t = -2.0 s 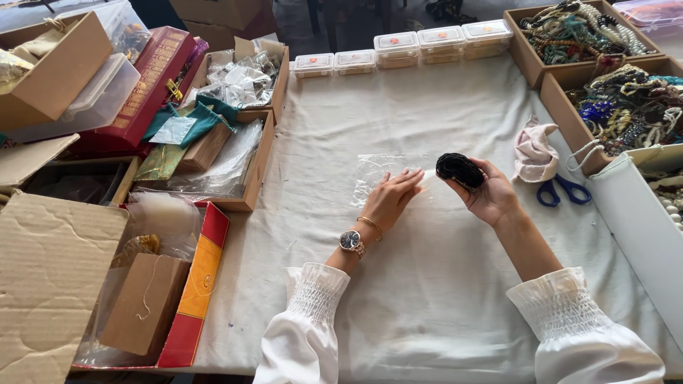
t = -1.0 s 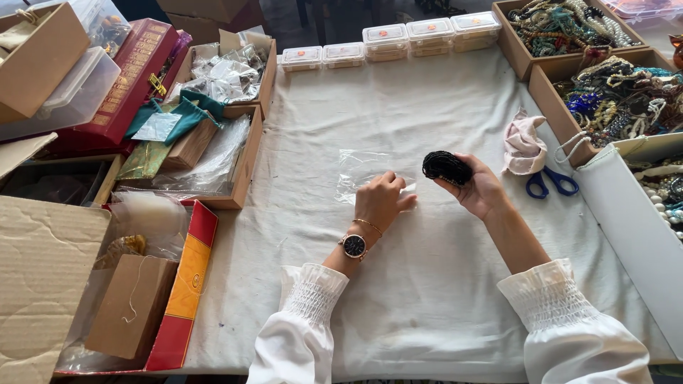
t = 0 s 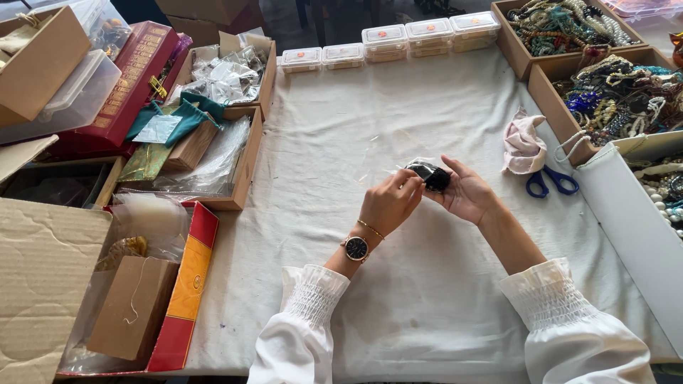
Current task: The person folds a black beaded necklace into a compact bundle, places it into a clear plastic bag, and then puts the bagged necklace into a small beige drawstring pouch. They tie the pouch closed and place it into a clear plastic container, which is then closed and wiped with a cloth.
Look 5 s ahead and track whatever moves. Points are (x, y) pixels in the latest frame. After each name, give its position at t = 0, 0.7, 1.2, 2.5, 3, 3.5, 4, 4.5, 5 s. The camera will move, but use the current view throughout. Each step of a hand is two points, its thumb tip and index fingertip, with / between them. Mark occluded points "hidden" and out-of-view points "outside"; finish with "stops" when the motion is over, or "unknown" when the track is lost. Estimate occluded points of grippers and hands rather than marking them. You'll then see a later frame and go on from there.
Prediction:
black beaded necklace: (430, 176) (433, 171) (420, 174) (394, 156) (420, 157) (415, 191) (417, 177) (426, 184) (426, 178)
small clear plastic bag: (400, 160) (411, 156) (410, 164) (391, 156) (418, 155) (413, 177) (417, 166) (423, 174) (426, 174)
left hand: (420, 184)/(414, 184) (381, 154)/(356, 140) (393, 165)/(400, 169) (381, 161)/(394, 168) (379, 155)/(372, 152) (399, 161)/(391, 130) (384, 147)/(391, 145) (400, 176)/(377, 182) (399, 173)/(396, 166)
right hand: (446, 154)/(423, 169) (445, 159)/(430, 162) (458, 143)/(416, 162) (426, 164)/(459, 151) (438, 160)/(448, 128) (434, 168)/(441, 127) (447, 151)/(443, 144) (450, 158)/(447, 149) (454, 164)/(450, 152)

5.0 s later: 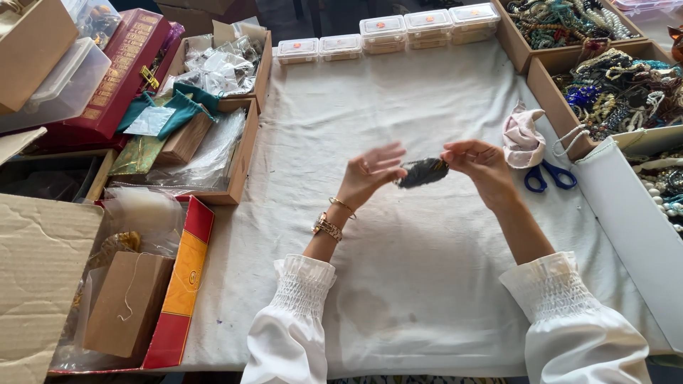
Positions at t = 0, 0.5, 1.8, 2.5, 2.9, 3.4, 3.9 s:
black beaded necklace: (424, 172) (405, 164) (421, 180) (422, 176) (423, 178) (420, 170) (421, 169)
small clear plastic bag: (424, 167) (405, 161) (420, 174) (420, 174) (420, 175) (416, 168) (416, 167)
left hand: (396, 166)/(393, 159) (380, 152)/(385, 147) (386, 161)/(388, 155) (378, 152)/(376, 146) (399, 182)/(397, 161) (395, 177)/(396, 164) (406, 178)/(408, 162)
right hand: (452, 158)/(448, 145) (440, 168)/(439, 161) (453, 161)/(448, 153) (451, 168)/(447, 165) (459, 156)/(446, 144) (442, 175)/(438, 146) (440, 170)/(436, 150)

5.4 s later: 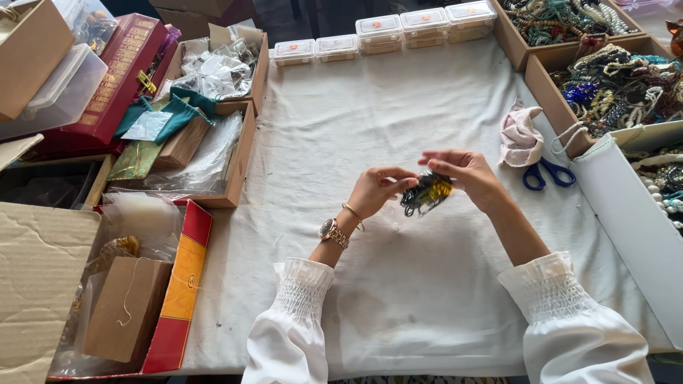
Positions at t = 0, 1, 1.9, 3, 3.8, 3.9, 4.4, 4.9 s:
black beaded necklace: (426, 192) (413, 188) stops
small clear plastic bag: (426, 191) (412, 189) stops
left hand: (412, 181)/(415, 175) (391, 180)/(390, 177) (417, 209)/(395, 158) (397, 173)/(377, 140) (390, 165)/(371, 132) (421, 187)/(406, 142) (494, 369)/(517, 350) (80, 107)/(59, 104)
right hand: (433, 163)/(425, 154) (427, 167)/(428, 162) (403, 206)/(410, 157) (458, 149)/(445, 125) (432, 170)/(415, 150) (450, 157)/(432, 143) (467, 146)/(449, 138) (463, 145)/(449, 143)

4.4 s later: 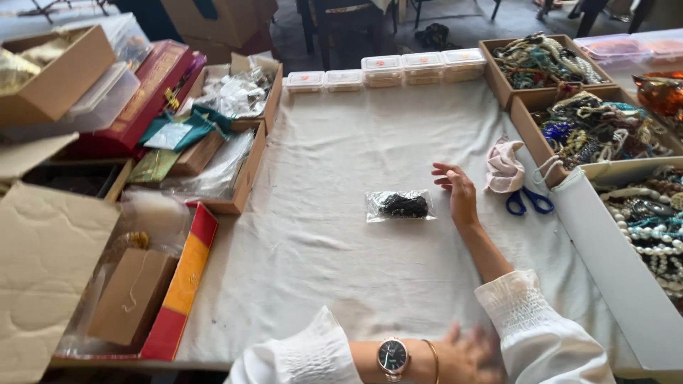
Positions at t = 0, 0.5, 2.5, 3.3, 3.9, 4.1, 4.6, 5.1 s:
beige drawstring pouch: hidden hidden hidden outside (303, 158) (384, 148) (390, 176) (402, 197)
left hand: outside/(498, 370) (116, 119)/(99, 117) outside outside (293, 131)/(294, 129) (356, 136)/(355, 139) (376, 181)/(336, 164) (412, 229)/(392, 168)
right hand: (451, 171)/(435, 164) (447, 170)/(436, 169) (436, 174)/(431, 178) (434, 172)/(429, 175) (426, 174)/(421, 171) (439, 178)/(416, 184) (424, 178)/(420, 175) (422, 183)/(409, 180)

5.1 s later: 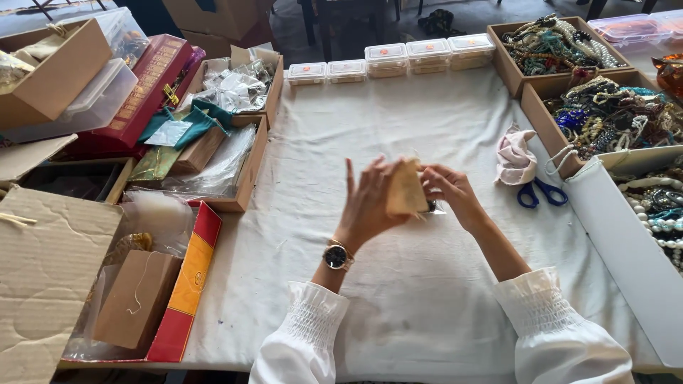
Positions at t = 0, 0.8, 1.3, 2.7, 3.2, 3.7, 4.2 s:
black beaded necklace: (430, 206) (410, 200) (424, 199) (432, 200) (430, 212) (426, 209) (423, 207)
small clear plastic bag: (432, 208) (409, 200) (424, 200) (432, 200) (430, 213) (425, 210) (423, 207)
beige drawstring pouch: (407, 189) (368, 184) (373, 192) (364, 192) (363, 183) (373, 170) (379, 165)
left hand: (416, 222)/(397, 158) (372, 214)/(357, 157) (382, 227)/(366, 164) (392, 192)/(374, 176) (395, 186)/(384, 178) (398, 186)/(391, 182) (398, 188)/(393, 186)
right hand: (428, 174)/(415, 171) (410, 198)/(415, 178) (423, 199)/(429, 173) (429, 188)/(422, 175) (424, 200)/(414, 192) (421, 200)/(413, 190) (418, 194)/(410, 184)

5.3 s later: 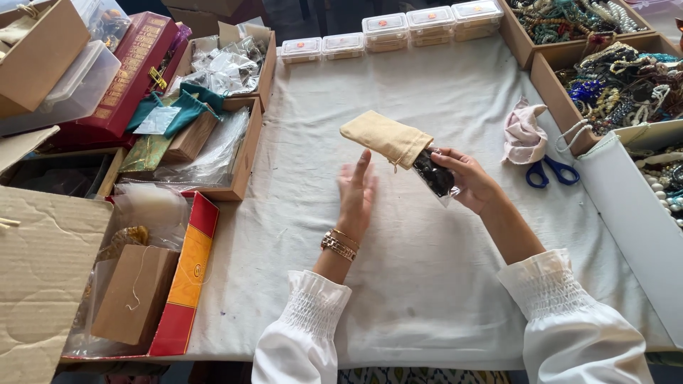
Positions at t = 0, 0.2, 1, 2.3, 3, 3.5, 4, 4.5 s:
black beaded necklace: (434, 174) (421, 181) (413, 187) (421, 183) (430, 174) (433, 185) (422, 162) (427, 139)
small clear plastic bag: (437, 178) (424, 183) (414, 187) (421, 184) (430, 176) (433, 186) (426, 162) (428, 139)
beige drawstring pouch: (385, 139) (379, 147) (376, 161) (381, 151) (391, 136) (391, 159) (386, 161) (391, 151)
left hand: (371, 158)/(343, 161) (355, 154)/(378, 156) (390, 169)/(384, 168) (409, 177)/(399, 167) (398, 163)/(356, 143) (403, 173)/(389, 168) (393, 172)/(398, 171) (411, 182)/(419, 179)
right hand: (436, 157)/(430, 154) (429, 164)/(420, 158) (424, 175)/(426, 155) (423, 167)/(432, 148) (437, 156)/(447, 139) (431, 164)/(442, 146) (442, 154)/(451, 133) (428, 164)/(431, 149)

